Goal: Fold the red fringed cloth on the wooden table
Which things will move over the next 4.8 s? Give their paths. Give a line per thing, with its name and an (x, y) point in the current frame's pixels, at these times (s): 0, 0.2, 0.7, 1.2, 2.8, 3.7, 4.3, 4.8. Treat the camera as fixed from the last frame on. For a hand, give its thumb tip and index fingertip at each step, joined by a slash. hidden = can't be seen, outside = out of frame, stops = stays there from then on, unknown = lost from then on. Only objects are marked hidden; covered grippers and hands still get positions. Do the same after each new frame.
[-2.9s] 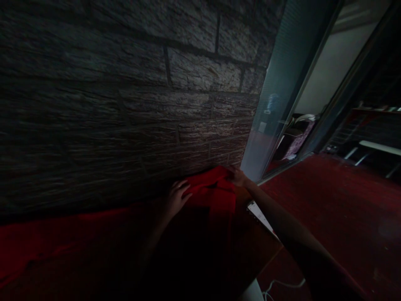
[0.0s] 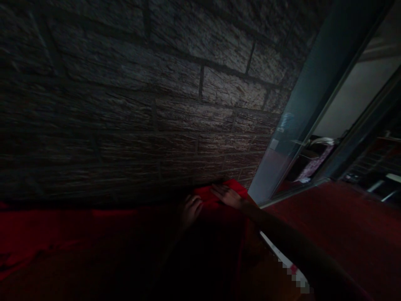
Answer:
red fringed cloth: (222, 207) (223, 208) (226, 205) (226, 202) (236, 218) (235, 217) (230, 212) (230, 211)
left hand: (202, 203)/(203, 204) (203, 204)/(203, 205) (203, 204)/(205, 199) (193, 194)/(194, 191) (230, 250)/(226, 250) (222, 263)/(219, 231) (227, 289)/(242, 267) (232, 294)/(242, 265)
right hand: (219, 197)/(209, 192) (219, 200)/(211, 190) (236, 190)/(230, 185) (236, 182)/(236, 178) (234, 267)/(232, 263) (253, 298)/outside (243, 196)/(246, 192) (243, 192)/(243, 191)

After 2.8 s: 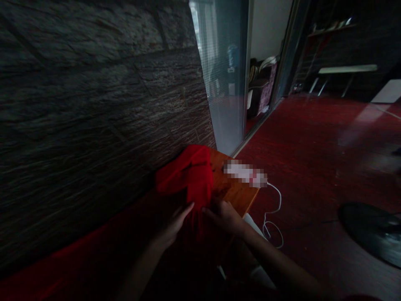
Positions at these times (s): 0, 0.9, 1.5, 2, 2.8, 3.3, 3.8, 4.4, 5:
left hand: (195, 202)/(198, 202) (197, 212)/(186, 194) (208, 224)/(212, 205) (210, 225)/(210, 204) (167, 182)/(172, 169) (166, 173)/(166, 169) (164, 173)/(165, 168) (161, 174)/(162, 168) (159, 183)/(162, 173)
right hand: (203, 209)/(206, 207) (221, 218)/(219, 225) (204, 153)/(206, 149) (203, 150)/(205, 149) (190, 163)/(180, 163) (180, 171)/(170, 163) (185, 160)/(177, 158) (185, 157)/(178, 153) (188, 158)/(178, 155)

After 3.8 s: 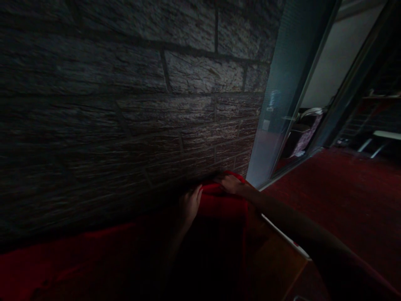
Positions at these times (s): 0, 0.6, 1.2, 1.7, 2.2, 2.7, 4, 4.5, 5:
left hand: (201, 190)/(202, 185) (199, 191)/(200, 185) (193, 198)/(197, 189) (192, 200)/(199, 191) (191, 201)/(200, 192) (190, 203)/(197, 191) (195, 192)/(193, 183) (197, 199)/(194, 187) (186, 190)/(187, 187)
right hand: (221, 184)/(213, 179) (222, 181)/(216, 174) (224, 182)/(215, 176) (236, 179)/(225, 171) (239, 181)/(232, 171) unknown

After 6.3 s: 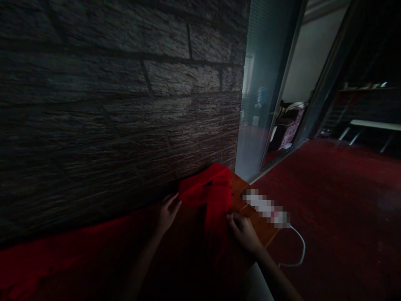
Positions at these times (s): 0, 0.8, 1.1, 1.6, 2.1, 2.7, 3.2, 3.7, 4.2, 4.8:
left hand: (181, 202)/(179, 193) (202, 191)/(203, 182) (204, 188)/(205, 182) (199, 203)/(202, 194) (206, 229)/(204, 221) (209, 214)/(208, 214) (213, 211)/(219, 216) (209, 210)/(215, 221) (201, 221)/(208, 228) (201, 207)/(204, 209)
right hand: (228, 217)/(230, 227) (228, 216)/(231, 227) (229, 216)/(232, 226) (231, 215)/(233, 227) (231, 250)/(228, 254) (226, 234)/(224, 239) (221, 242)/(218, 243) (230, 232)/(224, 229) (230, 216)/(228, 213) (225, 225)/(220, 222)

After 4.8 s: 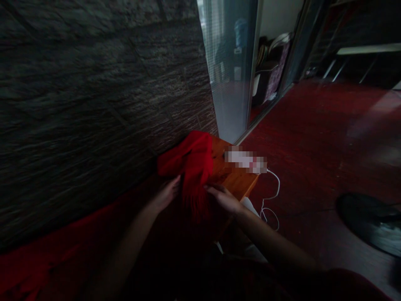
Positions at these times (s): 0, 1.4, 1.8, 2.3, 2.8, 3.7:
left hand: (181, 177)/(185, 178) (160, 180)/(156, 173) (163, 175)/(160, 168) (163, 177)/(161, 171) (161, 171)/(162, 173) (160, 168)/(161, 169)
right hand: (202, 187)/(200, 186) (213, 180)/(210, 170) (205, 175)/(203, 163) stops

